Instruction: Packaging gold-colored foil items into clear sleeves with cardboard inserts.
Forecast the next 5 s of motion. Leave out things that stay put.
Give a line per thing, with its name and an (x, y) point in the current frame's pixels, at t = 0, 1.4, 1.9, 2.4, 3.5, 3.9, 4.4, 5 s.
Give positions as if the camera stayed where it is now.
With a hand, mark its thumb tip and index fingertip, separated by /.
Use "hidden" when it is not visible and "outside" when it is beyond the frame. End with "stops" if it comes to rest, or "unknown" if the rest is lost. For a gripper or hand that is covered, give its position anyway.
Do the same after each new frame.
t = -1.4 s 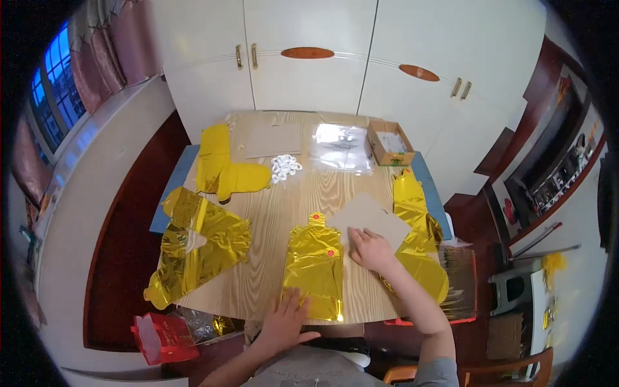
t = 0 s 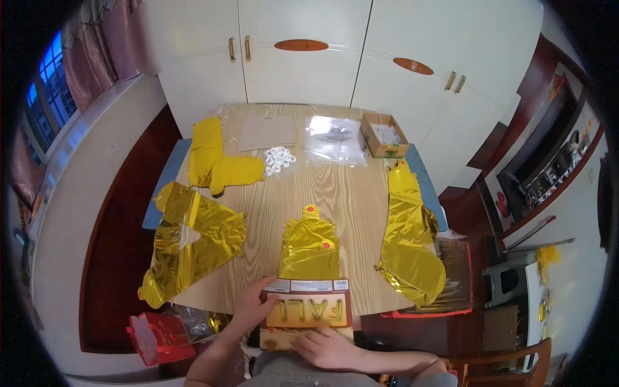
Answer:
gold foil balloon: (310, 253) (310, 253) (310, 253) (306, 225) (304, 229) (306, 263) (307, 263) (319, 268)
printed cardboard insert: (307, 312) (305, 279) (308, 274) (308, 276) (309, 277) (309, 280) (312, 282) (307, 282)
left hand: (277, 299)/(275, 280) (318, 307)/(313, 276) (320, 300)/(313, 271) (321, 300)/(314, 271) (324, 298)/(322, 270) (322, 301)/(317, 270) (305, 300)/(305, 280) (314, 266)/(312, 241)
right hand: (308, 354)/(296, 341) (327, 256)/(326, 253) (332, 230)/(331, 221) (325, 230)/(330, 212) (323, 240)/(322, 233) (335, 261)/(324, 256) (332, 268)/(325, 260) (334, 266)/(327, 259)

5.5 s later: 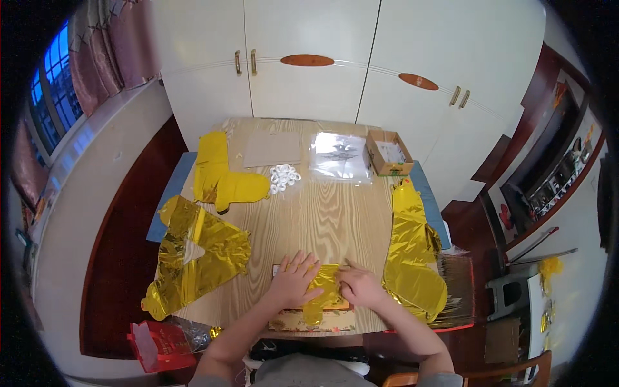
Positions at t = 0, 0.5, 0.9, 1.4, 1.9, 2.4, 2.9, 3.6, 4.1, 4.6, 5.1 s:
gold foil balloon: (323, 288) (314, 288) (309, 286) (315, 301) (320, 300) (315, 312) (313, 311) (313, 307) (313, 308) (309, 307) (312, 301)
left hand: (320, 290)/(317, 262) (314, 292)/(309, 261) (300, 292)/(289, 260) (319, 315)/(303, 284) (326, 325)/(317, 291) (315, 303)/(326, 283) (316, 302)/(327, 285) (317, 295)/(326, 283) stops
right hand: (344, 285)/(339, 277) (321, 287)/(328, 267) (320, 289)/(333, 265) (323, 303)/(329, 277) (325, 305)/(331, 284) (324, 305)/(331, 284) (319, 326)/(320, 307) (327, 313)/(327, 302) (323, 302)/(326, 297) (320, 308)/(317, 303) (318, 318)/(315, 314)

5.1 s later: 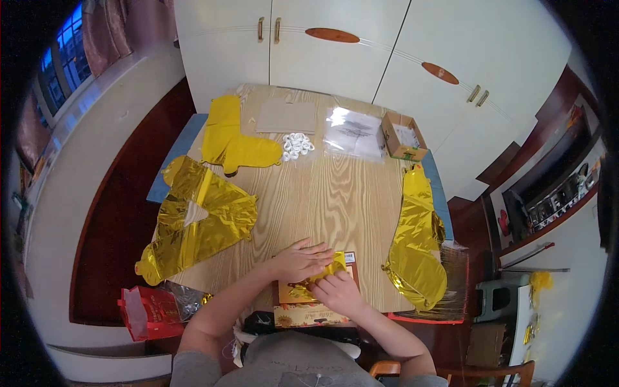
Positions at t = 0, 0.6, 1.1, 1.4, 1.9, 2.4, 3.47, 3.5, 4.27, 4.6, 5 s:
gold foil balloon: (314, 275) (323, 278) (326, 277) (323, 279) (320, 279) (316, 276) (325, 279) (326, 279) (321, 284) (318, 278) (307, 292)
printed cardboard insert: (315, 301) (315, 301) (315, 301) (315, 301) (315, 301) (315, 301) (316, 300) (316, 300) (411, 304) (420, 282) (394, 268)
left hand: (321, 268)/(331, 259) (317, 278)/(332, 263) (317, 289)/(334, 274) (315, 289)/(330, 274) (317, 292)/(331, 264) (302, 292)/(306, 262) (321, 277)/(337, 259) (322, 278)/(338, 260) (324, 287)/(335, 267) (326, 314)/(329, 280) (302, 317)/(313, 301)
right hand: (319, 293)/(317, 289) (317, 325)/(317, 296) (316, 324)/(318, 297) (335, 270)/(333, 252) (329, 280)/(337, 253) (328, 290)/(333, 257) (322, 320)/(321, 298) (319, 330)/(315, 311) (439, 325)/(441, 319) (444, 310)/(446, 303) (427, 272)/(432, 257)

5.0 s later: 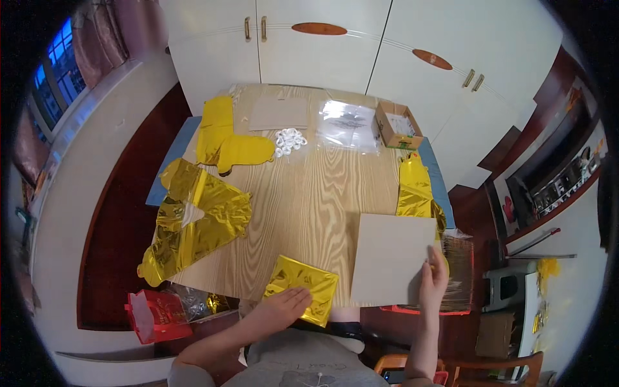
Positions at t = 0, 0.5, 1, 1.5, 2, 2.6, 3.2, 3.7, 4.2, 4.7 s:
gold foil balloon: (304, 287) (300, 268) (315, 269) (319, 270) (318, 271) (318, 270) (315, 270) (310, 272) (279, 284) (266, 268)
printed cardboard insert: (392, 259) (333, 269) (332, 275) (322, 274) (322, 274) (322, 274) (322, 274) (322, 276) (288, 280) hidden
left hand: (300, 313)/(310, 296) (284, 263)/(294, 264) (303, 260)/(309, 260) (317, 279)/(316, 249) (317, 293)/(315, 249) (309, 298)/(314, 248) (305, 295)/(310, 246) (280, 294)/(270, 281) (269, 303)/(277, 303) (264, 292)/(268, 291)
right hand: (426, 262)/(431, 247) (352, 274)/(352, 259) (326, 286)/(329, 249) (324, 292)/(329, 250) (325, 296)/(329, 251) (326, 297)/(331, 249) (326, 297)/(337, 247) (327, 298)/(331, 247) (307, 295)/(280, 253) (343, 145)/(357, 134)

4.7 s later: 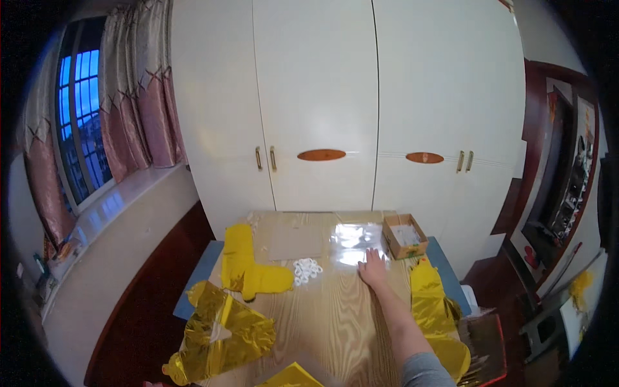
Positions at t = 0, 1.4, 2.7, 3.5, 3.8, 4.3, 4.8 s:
gold foil balloon: (291, 378) outside outside outside outside outside outside
printed cardboard insert: hidden (306, 385) outside outside outside (322, 386) (324, 385)
clear plastic sleeve: (356, 244) (366, 296) (360, 316) (366, 324) (367, 326) (369, 338) (361, 341)
right hand: (358, 264)/(369, 251) (377, 305)/(379, 298) (354, 355)/(356, 341) (351, 359)/(353, 353) (349, 359)/(349, 353) (350, 365)/(349, 360) (343, 370)/(345, 366)

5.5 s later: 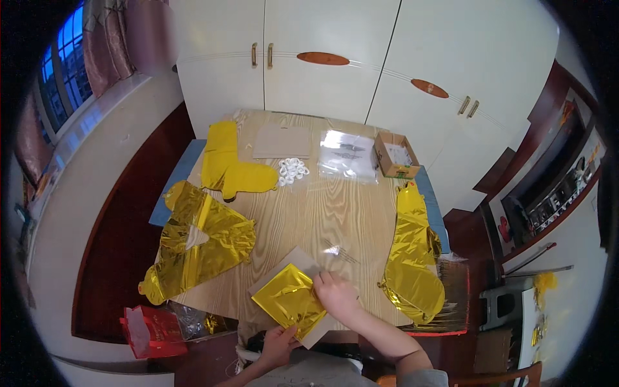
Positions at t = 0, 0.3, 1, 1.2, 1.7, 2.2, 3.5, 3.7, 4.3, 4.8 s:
gold foil balloon: (289, 300) (290, 300) (289, 300) (286, 299) (286, 297) (285, 301) (290, 300) (293, 299) (301, 293) (309, 286)
printed cardboard insert: (297, 297) (298, 297) (296, 296) (295, 294) (298, 291) (295, 296) (296, 295) (299, 294) (306, 288) (313, 283)
clear plastic sleeve: (340, 252) (342, 250) (339, 260) (333, 256) (326, 264) (310, 277) (301, 288) (302, 289) (307, 285) (313, 282)
left hand: (292, 326)/(299, 324) (291, 325)/(298, 325) (293, 326)/(300, 325) (293, 327)/(300, 326) (294, 327)/(301, 326) (292, 330)/(299, 331) (285, 330)/(291, 334) (286, 328)/(290, 330) (292, 330)/(301, 332) (292, 314)/(294, 300)
right hand: (322, 287)/(321, 283) (330, 288)/(329, 284) (312, 289)/(313, 287) (310, 289)/(312, 286) (302, 298)/(302, 294) (291, 314)/(289, 308) (293, 337)/(284, 318) (291, 334)/(284, 314) (297, 323)/(293, 308) (313, 316)/(306, 305)

